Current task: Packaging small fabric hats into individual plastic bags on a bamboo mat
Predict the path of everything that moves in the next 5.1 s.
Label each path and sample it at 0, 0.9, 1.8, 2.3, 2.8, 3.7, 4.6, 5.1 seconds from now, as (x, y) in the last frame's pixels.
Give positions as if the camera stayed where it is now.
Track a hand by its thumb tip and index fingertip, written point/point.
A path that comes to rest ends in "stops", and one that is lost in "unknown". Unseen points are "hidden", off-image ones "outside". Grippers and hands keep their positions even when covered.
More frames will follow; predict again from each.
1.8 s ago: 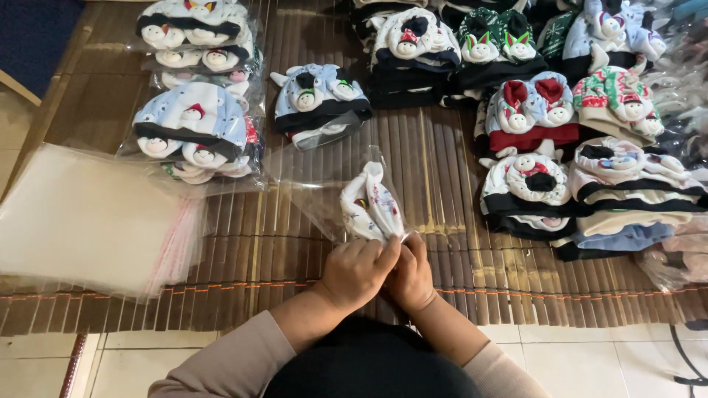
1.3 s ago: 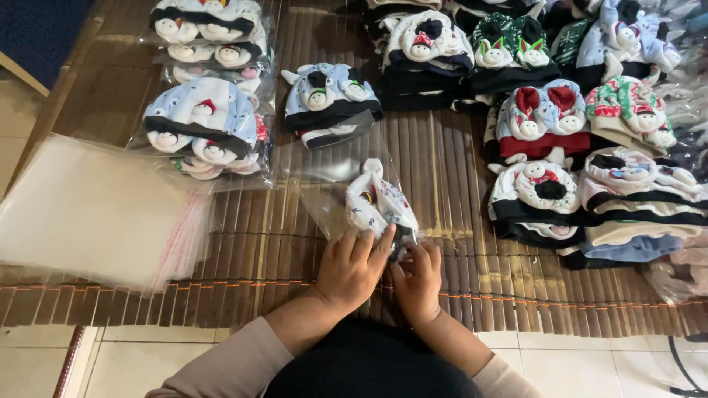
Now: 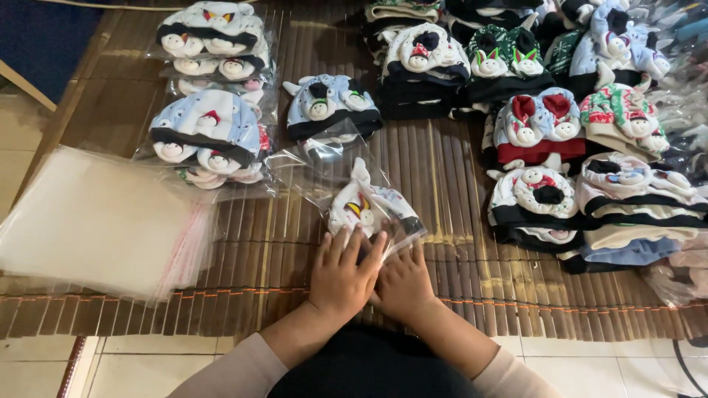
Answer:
white bunny hat with black brim: (371, 212) (364, 220) (362, 225) (360, 227) (358, 224) (384, 228) (380, 217) (374, 211)
clear plastic bag: (348, 193) (344, 203) (352, 202) (348, 204) (355, 205) (388, 225) (381, 236) (374, 237)
left hand: (380, 261)/(387, 232) (316, 221)/(307, 216) (309, 211)/(310, 213) (341, 263)/(304, 221) (329, 256)/(327, 227) (334, 199)/(349, 197) (342, 319)/(349, 261) (374, 207)/(363, 172)
right hand: (362, 283)/(367, 237) (434, 208)/(430, 207) (421, 240)/(422, 242) (411, 245)/(413, 231) (409, 261)/(403, 237) (469, 219)/(455, 206) (438, 319)/(428, 298) (377, 211)/(387, 180)

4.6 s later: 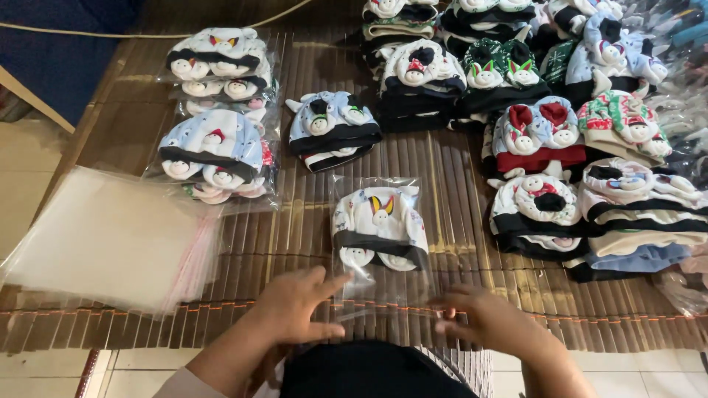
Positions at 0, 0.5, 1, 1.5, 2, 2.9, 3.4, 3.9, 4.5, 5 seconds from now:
clear plastic bag: (381, 245) (376, 247) (375, 248) (379, 255) (379, 253) (381, 248) (383, 260) (375, 260) (377, 264) (382, 258)
left hand: (344, 329)/(350, 271) (375, 218)/(364, 184) (375, 221)/(363, 187) (372, 216)/(362, 184) (328, 270)/(315, 237) (329, 265)/(328, 248) (368, 229)/(364, 199) (373, 234)/(362, 195) (375, 234)/(353, 192) (340, 236)/(321, 212)
right hand: (438, 328)/(429, 307) (378, 222)/(387, 191) (377, 225)/(388, 193) (389, 223)/(396, 193) (426, 281)/(436, 253) (436, 275)/(440, 247) (403, 233)/(405, 207) (377, 237)/(386, 201) (376, 236)/(386, 203) (426, 238)/(445, 213)

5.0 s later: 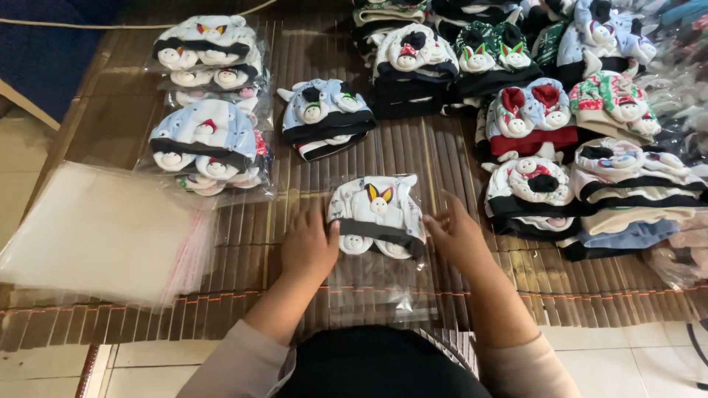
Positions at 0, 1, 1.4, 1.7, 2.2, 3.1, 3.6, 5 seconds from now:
white bunny hat with black brim: (376, 214) (380, 214) (381, 213) (381, 211) (386, 207) (381, 220) (382, 225) (388, 225)
clear plastic bag: (379, 243) (381, 243) (381, 238) (382, 238) (386, 212) (381, 224) (382, 228) (387, 228)
left hand: (337, 221)/(318, 199) (335, 260)/(333, 258) (332, 254)/(332, 252) (332, 255)/(331, 250) (326, 229)/(318, 210) (329, 258)/(325, 243) (324, 260)/(327, 235) (378, 220)/(377, 191)
right hand: (424, 222)/(442, 197) (436, 262)/(434, 261) (437, 260)/(436, 255) (435, 260)/(435, 253) (447, 236)/(448, 232) (438, 261)/(449, 235) (435, 250)/(437, 241) (394, 215)/(401, 190)

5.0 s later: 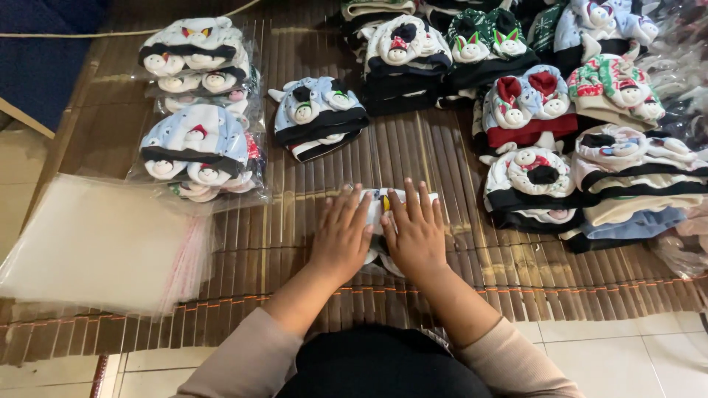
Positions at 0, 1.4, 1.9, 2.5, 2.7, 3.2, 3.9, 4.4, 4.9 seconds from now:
white bunny hat with black brim: (381, 227) (382, 230) (385, 228) (385, 229) (384, 230) (377, 233) (379, 232) (372, 248) (243, 123)
clear plastic bag: (381, 230) (382, 232) (385, 230) (385, 231) (384, 232) (377, 236) (379, 233) (372, 249) (244, 125)
left hand: (370, 223)/(369, 193) (384, 224)/(377, 193) (382, 225)/(374, 190) (384, 227)/(375, 191) (383, 226)/(375, 192) (334, 227)/(318, 214) (334, 237)/(328, 237) (338, 256)/(330, 241) (197, 148)/(186, 127)
right hand: (386, 217)/(393, 191) (384, 227)/(387, 198) (391, 223)/(392, 194) (388, 227)/(397, 195) (388, 227)/(397, 195) (375, 263)/(386, 207) (381, 291)/(373, 247) (395, 310)/(374, 277) (411, 291)/(403, 257)

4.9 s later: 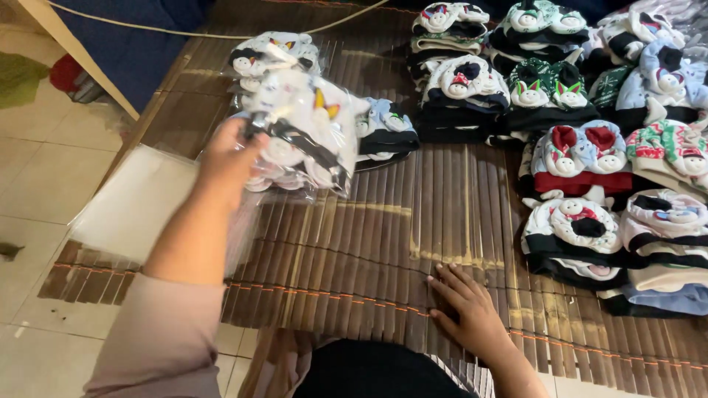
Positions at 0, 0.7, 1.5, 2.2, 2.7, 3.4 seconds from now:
white bunny hat with black brim: (306, 125) (260, 135) stops
clear plastic bag: (306, 127) (260, 137) stops
light blue hat with black brim: (382, 127) (382, 127) (380, 123) (390, 112) (418, 106) (403, 247)
left hand: (263, 141)/(257, 121) (296, 135)/(278, 108) (356, 150)/(372, 120) (375, 116)/(382, 104) (399, 102)/(405, 90) (374, 281)/(392, 262)
right hand: (433, 314)/(430, 278) (431, 313)/(430, 281) (433, 315)/(433, 281) (432, 316)/(433, 282) (433, 316)/(433, 282) (444, 213)/(446, 206)

